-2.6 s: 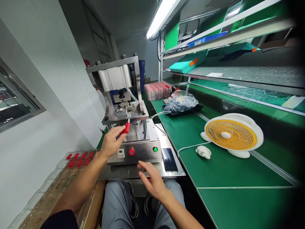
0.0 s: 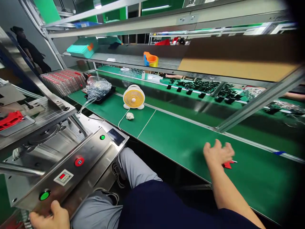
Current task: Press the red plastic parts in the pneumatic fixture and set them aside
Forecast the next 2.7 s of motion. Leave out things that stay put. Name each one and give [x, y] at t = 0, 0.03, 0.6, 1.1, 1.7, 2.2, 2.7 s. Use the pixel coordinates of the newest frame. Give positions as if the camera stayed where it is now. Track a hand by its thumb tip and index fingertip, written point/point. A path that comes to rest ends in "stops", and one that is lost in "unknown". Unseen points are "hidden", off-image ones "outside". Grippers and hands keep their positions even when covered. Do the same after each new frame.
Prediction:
red plastic part with metal pin: [10, 120] [10, 120] [10, 120] [10, 120] [10, 120] [21, 119] [2, 151]
left hand: [63, 202]/[42, 204] [62, 202]/[42, 204] [60, 200]/[44, 206] [69, 211]/[59, 215] [21, 135]/[25, 129] [28, 127]/[19, 127] [14, 148]/[13, 138]
right hand: [208, 142]/[216, 140] [211, 144]/[218, 144] [155, 131]/[157, 128] [141, 131]/[142, 126] [141, 131]/[142, 127] [141, 131]/[141, 129] [141, 131]/[141, 130]

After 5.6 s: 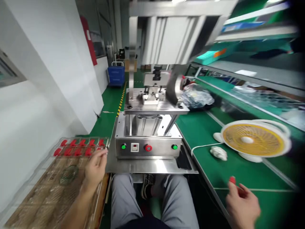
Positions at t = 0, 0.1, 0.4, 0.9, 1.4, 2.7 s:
red plastic part with metal pin: [233, 181] [219, 173] [185, 173] [187, 174] [170, 136] [151, 96]
left hand: [104, 156]/[106, 152] [127, 163]/[131, 160] [174, 182]/[181, 166] [172, 174]/[190, 171] [159, 142]/[171, 132] [130, 126]/[126, 119]
right hand: [227, 176]/[232, 183] [218, 175]/[223, 176] [188, 181]/[185, 169] [187, 185]/[182, 175] [193, 180]/[187, 162] [184, 158]/[181, 153]

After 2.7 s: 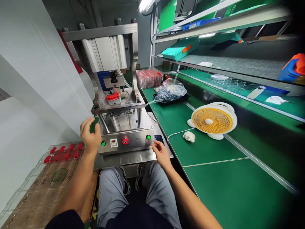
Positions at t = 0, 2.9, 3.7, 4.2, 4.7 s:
red plastic part with metal pin: [113, 97] hidden hidden hidden [138, 158]
right hand: [152, 145]/[153, 141] [191, 154]/[189, 150] [194, 152]/[198, 152] [210, 162]/[216, 161] [191, 157]/[189, 153]

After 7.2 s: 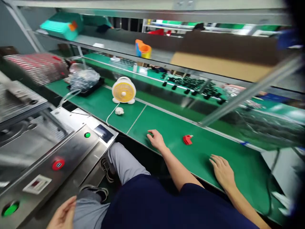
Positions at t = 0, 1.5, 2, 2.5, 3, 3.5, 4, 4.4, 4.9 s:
red plastic part with metal pin: [188, 139] [115, 137] [90, 158] outside outside outside outside stops
right hand: [156, 130]/[158, 127] [122, 141]/[119, 137] [96, 164]/[90, 162] [94, 172]/[86, 175] [105, 163]/[99, 164] [103, 163]/[98, 165] [99, 149]/[97, 147] [89, 138]/[91, 132] [103, 132]/[104, 131]

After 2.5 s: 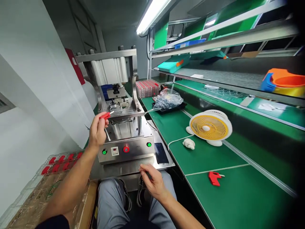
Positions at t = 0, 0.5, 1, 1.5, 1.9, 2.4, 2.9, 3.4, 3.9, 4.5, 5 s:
red plastic part with metal pin: [105, 116] [114, 107] [117, 105] [115, 107] [115, 107] [115, 107] [117, 107] [118, 106] [118, 106] [117, 109] [104, 131]
left hand: [103, 119]/[106, 114] [117, 108]/[116, 106] [119, 107]/[117, 105] [102, 139]/[96, 133] [104, 153]/[100, 151] [99, 147]/[93, 144] [118, 108]/[118, 107] [122, 107]/[119, 106] [122, 107]/[119, 106] [120, 108]/[118, 110] [108, 132]/[107, 121]
right hand: [144, 172]/[140, 168] [154, 174]/[150, 171] [151, 173]/[148, 171] [153, 159]/[152, 157] [150, 145]/[153, 141] [163, 149]/[163, 148] [184, 162]/[183, 161] [185, 161]/[183, 161] stops

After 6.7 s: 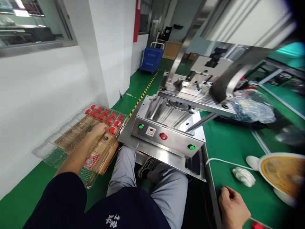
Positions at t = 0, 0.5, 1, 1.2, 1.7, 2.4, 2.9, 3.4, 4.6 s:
red plastic part with metal pin: [258, 225] [258, 225] [251, 207] [241, 191] [191, 163] [178, 155] [185, 82] [181, 79] [179, 80]
left hand: [105, 130]/[107, 131] [133, 136]/[134, 136] [160, 158]/[160, 160] [167, 163]/[166, 165] [192, 172]/[192, 158] [181, 165]/[178, 152] [193, 87]/[195, 83] [191, 84]/[189, 80] [141, 123]/[134, 115]
right hand: [224, 186]/[221, 187] outside [246, 208]/[248, 210] [237, 199]/[237, 197] [204, 180]/[201, 179] [185, 169]/[195, 165] [182, 174]/[191, 165] [182, 175]/[189, 166] [192, 146]/[195, 142]

